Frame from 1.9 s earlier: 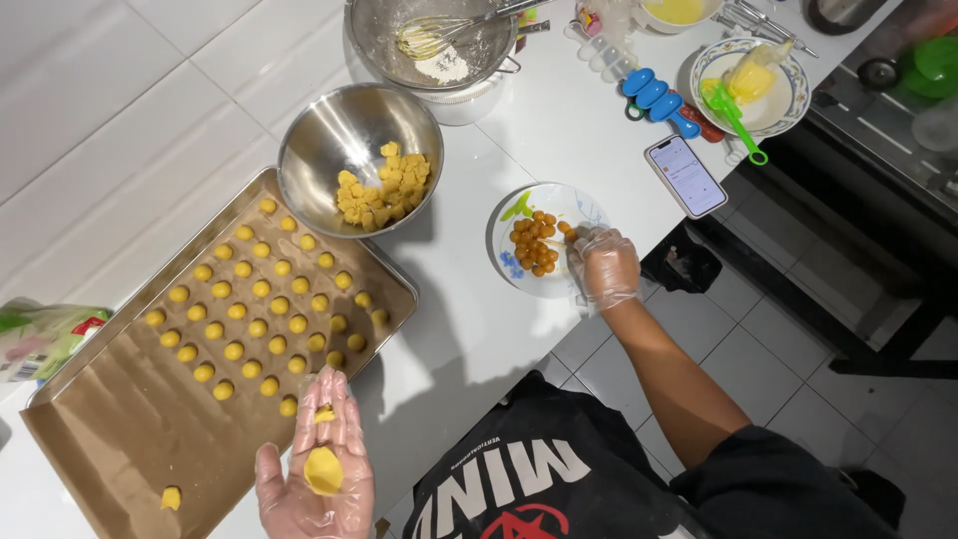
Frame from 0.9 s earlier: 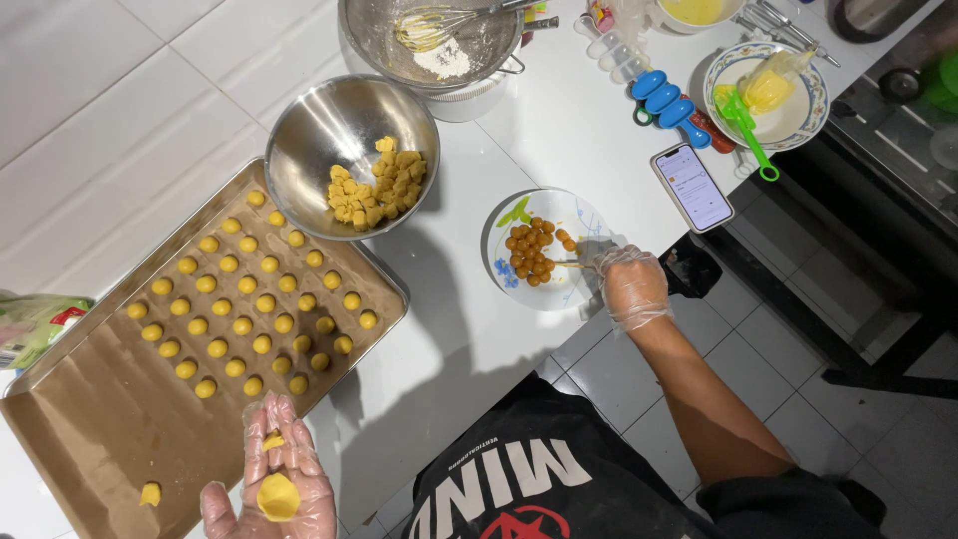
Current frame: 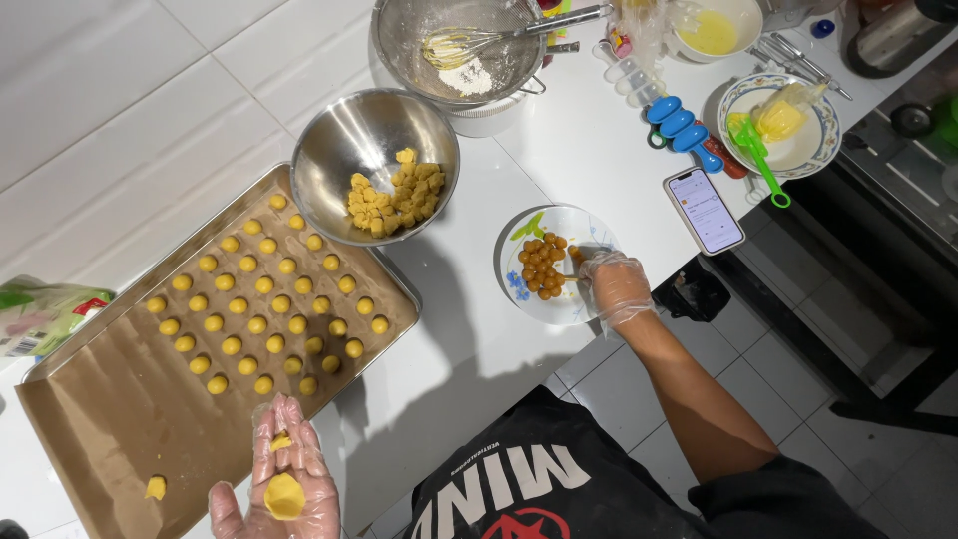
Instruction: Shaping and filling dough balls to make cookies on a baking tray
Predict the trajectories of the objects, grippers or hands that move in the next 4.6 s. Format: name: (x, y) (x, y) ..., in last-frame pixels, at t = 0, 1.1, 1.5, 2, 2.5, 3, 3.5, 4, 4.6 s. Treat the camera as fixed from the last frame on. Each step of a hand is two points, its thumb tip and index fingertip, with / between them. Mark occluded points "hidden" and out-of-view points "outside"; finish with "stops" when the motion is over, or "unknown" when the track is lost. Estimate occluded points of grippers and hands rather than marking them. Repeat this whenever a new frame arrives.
yellow cookie dough portion: (284, 497) (291, 524) (294, 527) (296, 527) (297, 525) (295, 523) (294, 526) (297, 527) (295, 534)
small scrap of yellow dough: (280, 442) (285, 470) (288, 472) (291, 472) (291, 472) (290, 470) (289, 474) stops
left hand: (222, 482)/(268, 417) (224, 516)/(270, 446) (226, 521)/(274, 447) (231, 521)/(275, 450) (232, 519)/(276, 449) (233, 517)/(276, 448) (232, 522)/(275, 448) (235, 524)/(276, 450) (231, 530)/(273, 454)
right hand: (590, 286)/(585, 279) (595, 273)/(588, 263) (617, 275)/(608, 269) (604, 276)/(597, 269) (590, 265)/(587, 260) (603, 265)/(594, 254) (589, 277)/(589, 267) (579, 267)/(586, 259) (581, 275)/(590, 260)

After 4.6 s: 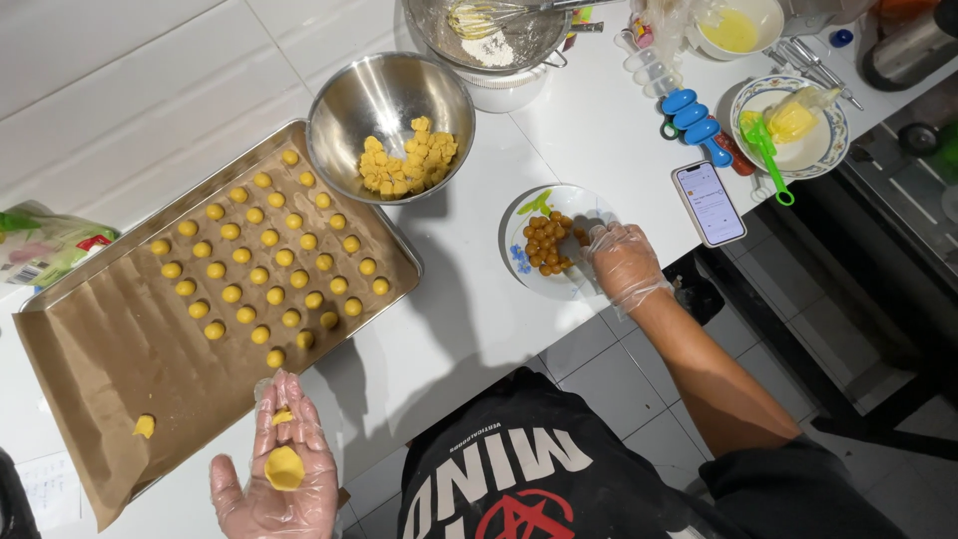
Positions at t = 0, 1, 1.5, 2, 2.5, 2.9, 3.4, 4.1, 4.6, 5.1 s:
yellow cookie dough portion: (284, 469) (289, 473) (293, 467) (321, 433) (400, 372) (401, 380) (395, 390) (374, 403) (357, 408) (353, 413)
small scrap of yellow dough: (281, 416) (286, 422) (291, 416) (323, 385) (412, 318) (411, 326) (405, 336) (381, 346) (360, 351) (356, 354)
orange-brown filling ball: hidden hidden hidden (549, 268) (435, 354) (408, 376) (405, 386) (387, 393) (360, 410) (356, 413)
small wooden scooping stick: hidden hidden hidden (566, 270) (474, 342) (457, 356) (453, 358) (446, 360) (429, 377) (571, 245)
left hand: (222, 457)/(268, 391) (226, 462)/(273, 396) (233, 454)/(279, 389) (266, 411)/(315, 355) (342, 328)/(416, 279) (344, 337)/(419, 288) (339, 345)/(404, 302) (312, 363)/(380, 312) (295, 369)/(356, 316) (288, 377)/(348, 319)
right hand: (584, 256)/(594, 242) (593, 275)/(579, 268) (573, 275)/(566, 274) (578, 274)/(568, 276) (499, 345)/(461, 344) (475, 363)/(429, 363) (450, 381)/(451, 381) (470, 367)/(411, 365) (452, 378)/(372, 391) (584, 250)/(571, 245)

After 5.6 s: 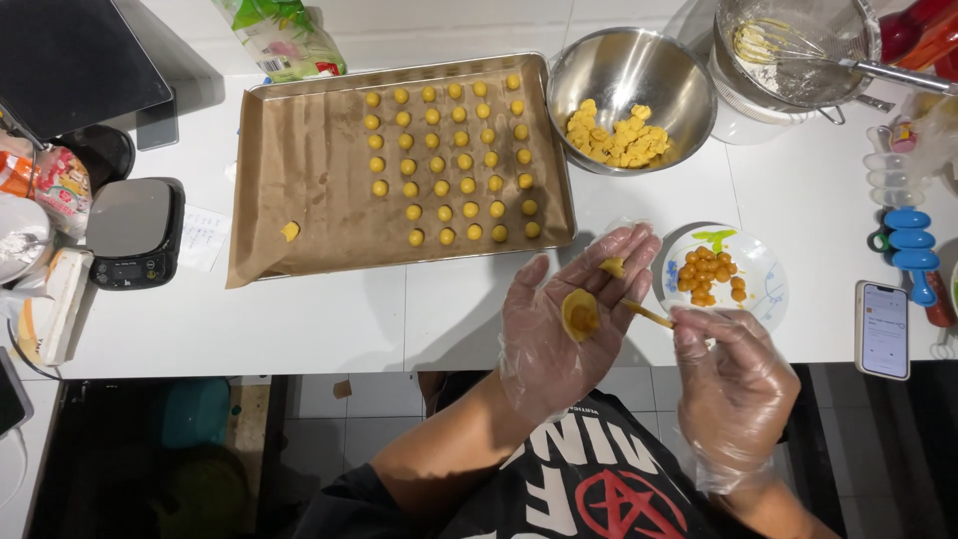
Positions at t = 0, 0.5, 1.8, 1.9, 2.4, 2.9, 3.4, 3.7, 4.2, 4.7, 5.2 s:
yellow cookie dough portion: (579, 314) (571, 328) (428, 304) (406, 305) (332, 310) (315, 316) (289, 308) (272, 306) (275, 312) (333, 330) (382, 314)
small scrap of yellow dough: (612, 266) (606, 281) (504, 286) (497, 286) (363, 301) (274, 306) (276, 307) (276, 308) (279, 316) hidden hidden
orange-brown filling ball: (582, 317) (574, 333) (429, 307) (407, 308) (333, 312) (315, 317) (323, 312) (294, 309) (270, 310) hidden hidden
small wooden scooping stick: (648, 314) (722, 304) stops
left hand: (552, 254)/(623, 234) (540, 265)/(616, 252) (387, 243)/(473, 216) (375, 242)/(444, 222) (303, 243)/(393, 231) (299, 248)/(370, 246) (312, 248)/(380, 240) (276, 238)/(364, 232) (238, 240)/(339, 209) (303, 259)/(357, 232) (351, 300)/(383, 286)
right hand: (678, 327)/(682, 316) (747, 300)/(757, 281) (523, 287)/(528, 275) (487, 295)/(492, 278) (359, 312)/(361, 287) (286, 323)/(278, 311) (272, 341)/(250, 316) (240, 391)/(263, 308) (312, 338)/(342, 282) (319, 346)/(334, 314) (384, 316)/(393, 292)

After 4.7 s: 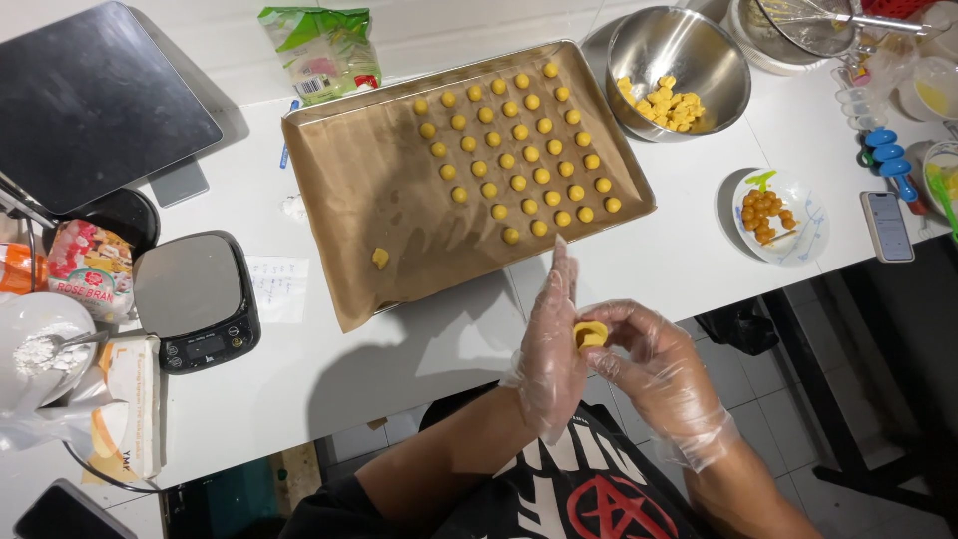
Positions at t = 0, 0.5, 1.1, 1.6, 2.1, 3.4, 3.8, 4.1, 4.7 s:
yellow cookie dough portion: (590, 334) (597, 310) (585, 298) (584, 303) stops
left hand: (547, 272)/(558, 237) (574, 303)/(578, 285) (585, 307)/(565, 282) (584, 298)/(572, 278) (578, 302)/(573, 279) (580, 299)/(577, 290) (568, 296)/(567, 285) (578, 300)/(574, 285) (580, 296)/(579, 280)
right hand: (580, 353)/(580, 319) (603, 312)/(594, 288) (589, 304)/(587, 280) (592, 296)/(588, 280) (602, 298)/(583, 283) (576, 304)/(579, 287) (593, 312)/(594, 288) (579, 323)/(593, 311) (605, 304)/(603, 287)

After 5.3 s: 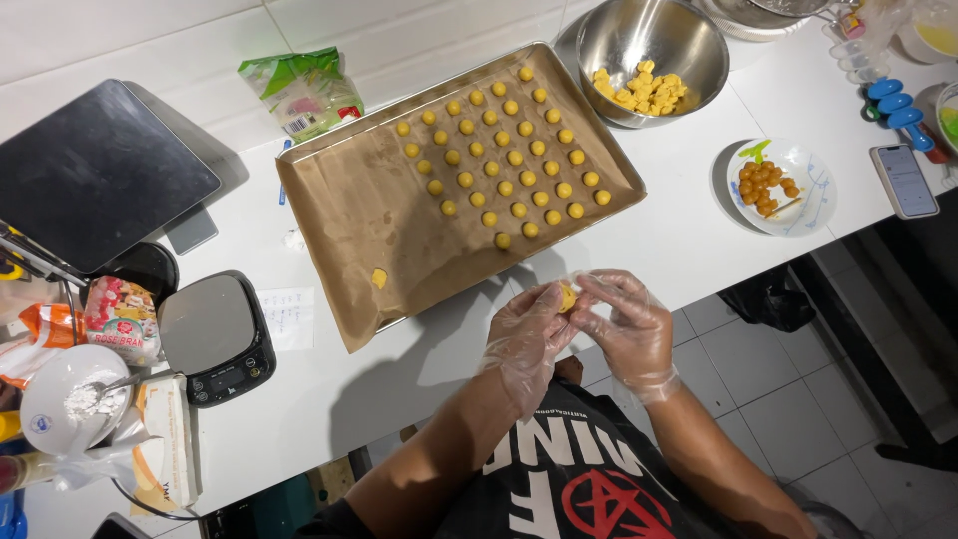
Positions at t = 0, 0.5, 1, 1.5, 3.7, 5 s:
yellow cookie dough portion: (564, 298) (566, 300) (577, 291) (609, 262) hidden hidden
left hand: (559, 285)/(566, 287) (558, 286)/(563, 290) (566, 289)/(571, 272) (605, 266)/(596, 245) (443, 274)/(526, 218) (364, 286)/(478, 260)
right hand: (562, 313)/(576, 284) (565, 318)/(563, 310) (580, 302)/(581, 290) (615, 269)/(618, 256) (536, 370)/(471, 274) (423, 419)/(398, 289)

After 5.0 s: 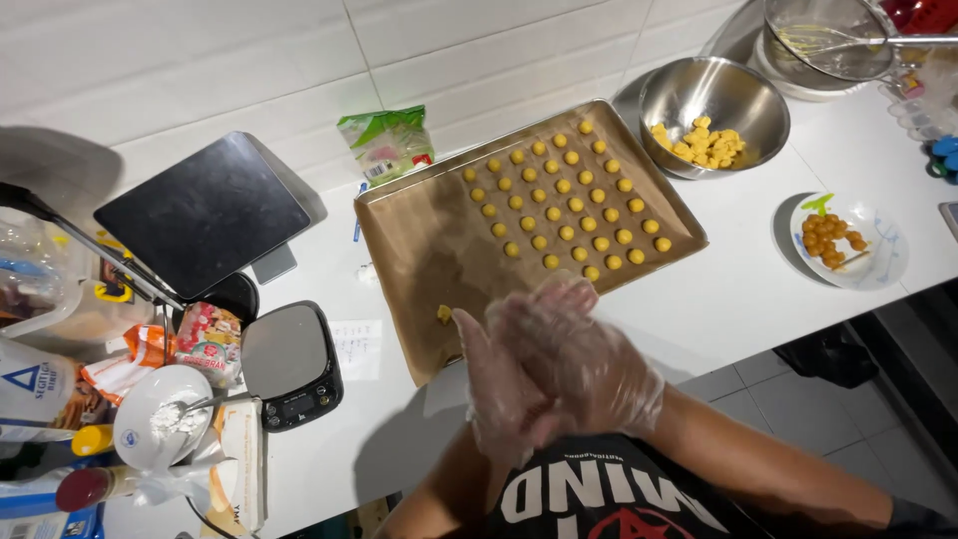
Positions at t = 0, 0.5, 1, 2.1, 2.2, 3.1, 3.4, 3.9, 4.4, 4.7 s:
yellow cookie dough portion: hidden hidden hidden hidden hidden hidden (529, 349) (527, 358) (537, 373) (530, 375)
left hand: (468, 317)/(577, 297) (506, 382)/(559, 308) (457, 342)/(541, 294) (441, 331)/(529, 304) (447, 323)/(531, 307) (506, 297)/(557, 290) (500, 296)/(539, 283) (520, 309)/(550, 271) (550, 336)/(547, 281) (505, 321)/(553, 280)
right hand: (531, 446)/(501, 321) (530, 453)/(499, 320) (505, 472)/(469, 351) (502, 439)/(461, 331) (508, 435)/(466, 320) (520, 449)/(473, 324) (606, 385)/(553, 291) (568, 389)/(561, 314) (612, 391)/(593, 311) (567, 403)/(567, 337)

